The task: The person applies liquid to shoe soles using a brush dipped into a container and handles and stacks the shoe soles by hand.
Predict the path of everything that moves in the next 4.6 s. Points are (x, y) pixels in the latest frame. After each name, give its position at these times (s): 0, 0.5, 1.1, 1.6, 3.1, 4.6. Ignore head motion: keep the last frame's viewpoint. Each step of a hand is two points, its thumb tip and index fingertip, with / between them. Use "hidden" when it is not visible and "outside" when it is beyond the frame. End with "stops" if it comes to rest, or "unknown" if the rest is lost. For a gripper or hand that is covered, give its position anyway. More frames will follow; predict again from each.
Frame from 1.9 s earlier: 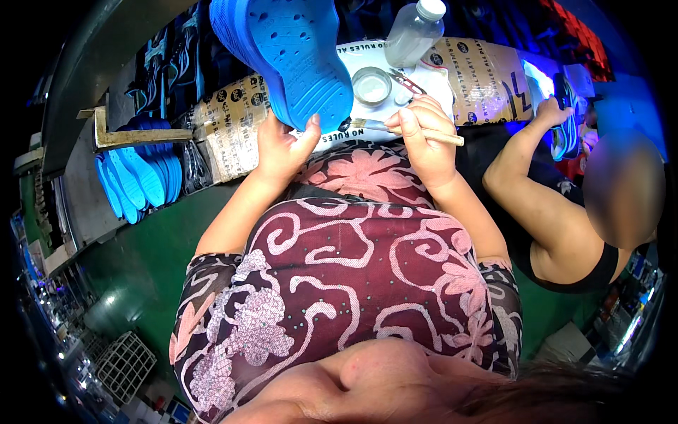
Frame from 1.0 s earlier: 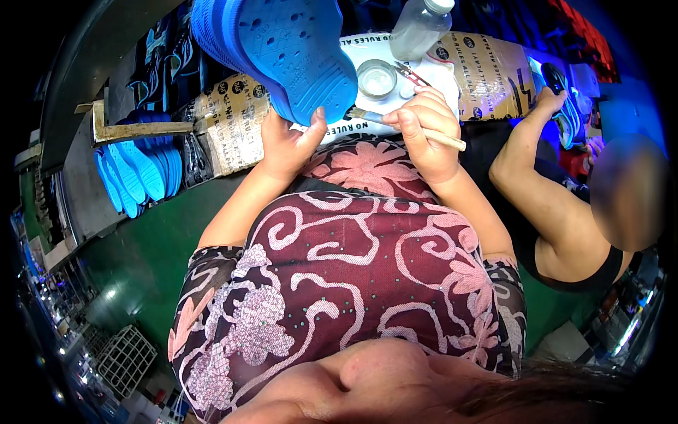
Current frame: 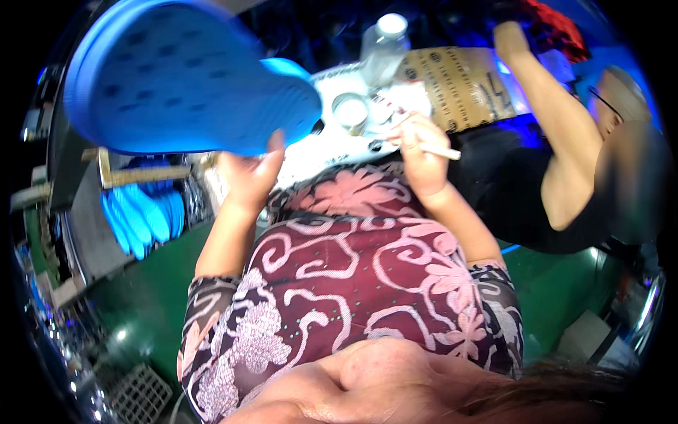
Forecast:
wooden-handled brush: (413, 144) (412, 144) (387, 141) (332, 137) hidden hidden
blue shoe sole: hidden hidden hidden hidden (136, 220) (182, 176)
stack of blue shoe soles: (146, 215) (146, 215) (146, 215) hidden (119, 240) (120, 246)
stack of blue shoe soles: (169, 210) hidden hidden hidden (135, 227) (174, 193)
right hand: (404, 127)/(396, 136) (412, 128)/(399, 139) (377, 131)/(367, 138) (320, 124)/(315, 142) (159, 226)/(174, 198) (221, 180)/(225, 155)

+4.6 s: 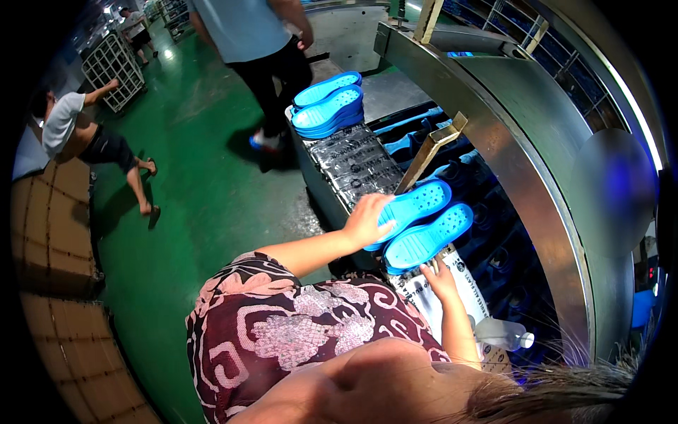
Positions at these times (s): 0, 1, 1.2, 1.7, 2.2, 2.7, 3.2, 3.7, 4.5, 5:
blue shoe sole: (429, 236) (430, 237) (430, 237) (429, 251) (457, 242) (475, 243) (477, 249) (475, 253) (473, 256) (460, 272)
blue shoe sole: (409, 210) (443, 237) (435, 236) stops
stack of blue shoe soles: (409, 216) (436, 237) stops
stack of blue shoe soles: (427, 245) (450, 270) stops
left hand: (393, 222)/(392, 196) (396, 227)/(395, 218) (395, 222)/(395, 212) (405, 261)/(413, 252) (434, 278)/(440, 253) (451, 287)/(459, 258) (455, 291)/(464, 265) (449, 292)/(461, 271) (454, 294)/(465, 285) (447, 303)/(469, 292)
right hand: (423, 266)/(434, 257) (478, 343)/(470, 335) (476, 333)/(470, 329) (475, 324)/(469, 323) (475, 331)/(468, 328) (479, 337)/(470, 331) (469, 329)/(465, 328) (469, 329)/(464, 328) (464, 331)/(460, 332) (467, 332)/(464, 334)

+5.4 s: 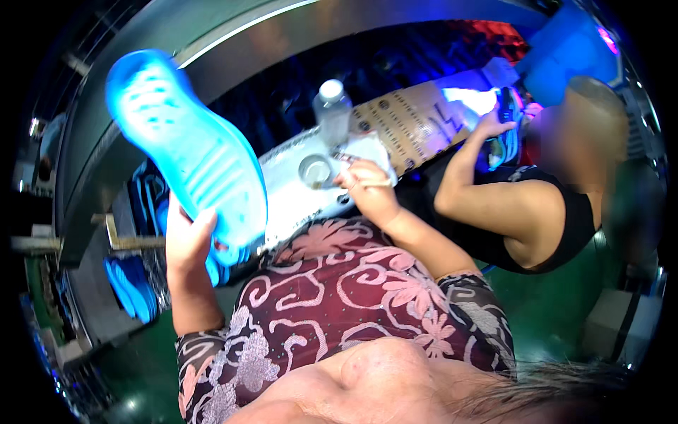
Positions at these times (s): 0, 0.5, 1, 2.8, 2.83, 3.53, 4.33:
wooden-handled brush: (360, 183) (371, 187) (343, 186) (317, 207) (319, 207) (309, 214) (309, 212)
blue shoe sole: (187, 241) (187, 241) (187, 241) (228, 180) (228, 180) (228, 180) (236, 190)
left hand: (214, 211)/(205, 172) outside (165, 255)/(148, 248) (260, 221)/(239, 197) (260, 221)/(238, 198) (262, 222)/(241, 202) (261, 222)/(257, 210)
right hand: (343, 176)/(344, 183) (368, 177)/(364, 184) (338, 175)/(331, 184) (304, 203)/(310, 208) (304, 202)/(310, 207) (295, 213)/(303, 212) (297, 208)/(305, 208)

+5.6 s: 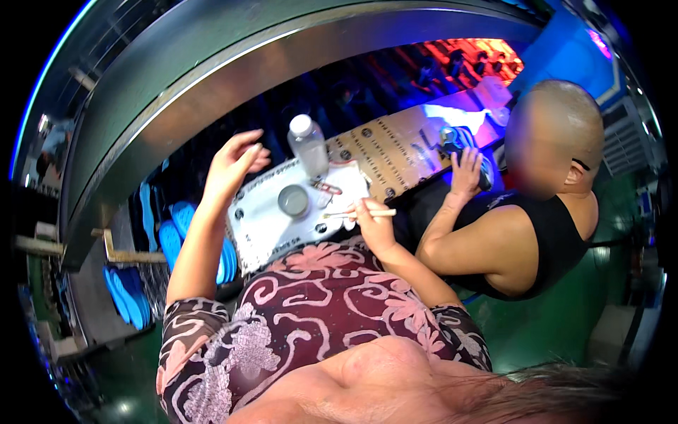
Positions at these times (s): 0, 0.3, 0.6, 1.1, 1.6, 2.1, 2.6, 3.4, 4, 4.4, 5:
wooden-handled brush: (360, 214) (353, 213) (351, 213) (343, 214) (340, 213) (304, 226) (314, 222) (312, 228) (313, 232) (311, 228) (344, 215)
blue shoe sole: (189, 225) (189, 225) (189, 225) (189, 225) (191, 240) (197, 209) (205, 210) (204, 215) (202, 234) (204, 232) (192, 220)
left hand: (257, 148)/(258, 134) (205, 255)/(192, 241) (206, 257)/(195, 248) (209, 266)/(199, 262) (206, 259)/(211, 252) (253, 232)/(237, 216) (259, 232)/(245, 217) (262, 233)/(250, 221) (266, 231)/(256, 220) (268, 231)/(257, 218) (258, 223)/(244, 207)
right hand: (357, 202)/(350, 212) (349, 200)/(341, 213) (346, 200)/(340, 212) (340, 199)/(335, 211) (337, 199)/(332, 211) (295, 216)/(297, 224) (300, 215)/(304, 223) (298, 224)/(306, 227) (296, 229)/(304, 230) (297, 222)/(304, 226) (324, 204)/(324, 212)

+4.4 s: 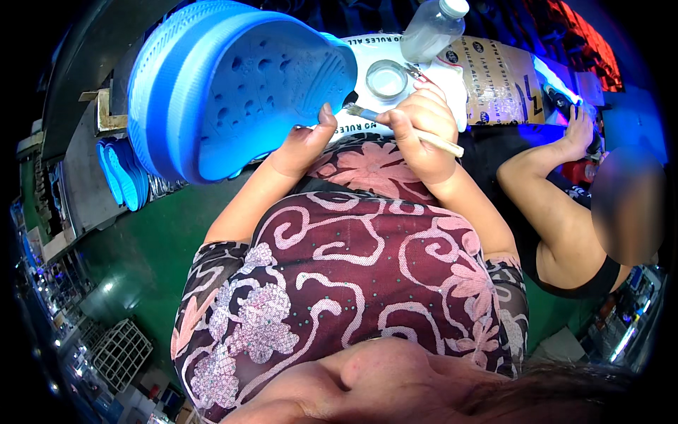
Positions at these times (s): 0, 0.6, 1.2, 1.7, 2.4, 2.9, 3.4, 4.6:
wooden-handled brush: (405, 128) (455, 130) (451, 135) (445, 124) (426, 95) (419, 88) (422, 89) (400, 117)
blue shoe sole: (244, 90) (217, 69) hidden hidden hidden hidden hidden hidden
blue shoe sole: (187, 125) (187, 125) (187, 125) (187, 125) (187, 125) (185, 147) (197, 118) (253, 51)
left hand: (332, 110)/(323, 89) (322, 95)/(309, 67) unknown
right hand: (389, 113)/(392, 120) (435, 104)/(426, 113) (455, 117)/(439, 126) (449, 107)/(430, 115) (420, 81)/(410, 88) (407, 77)/(405, 82) (419, 77)/(410, 83) (384, 99)/(384, 111)

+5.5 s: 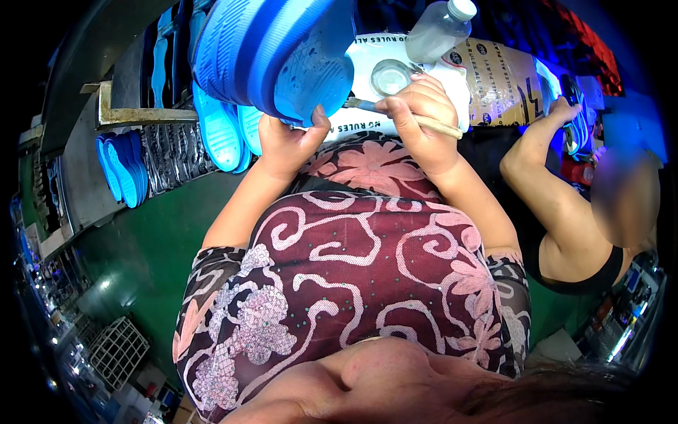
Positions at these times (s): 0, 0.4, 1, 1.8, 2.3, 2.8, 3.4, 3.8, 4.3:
wooden-handled brush: (405, 116) (405, 116) (430, 114) (449, 131) (431, 116) (430, 121) (426, 117) (397, 112) (390, 111)
blue shoe sole: (281, 58) (290, 62) (259, 34) hidden hidden hidden hidden hidden hidden
blue shoe sole: (250, 129) (250, 129) (250, 129) (250, 129) (250, 129) (250, 129) (239, 92) (246, 45) (261, 44)
left hand: (321, 108)/(311, 90) (323, 109)/(314, 87) (311, 98)/(300, 69) unknown
right hand: (386, 104)/(390, 110) (386, 101)/(390, 110) (416, 95)/(413, 107) (451, 114)/(437, 119) (430, 100)/(414, 109) (429, 107)/(414, 114) (428, 98)/(411, 109) (389, 91)/(383, 103) (373, 98)/(376, 108)

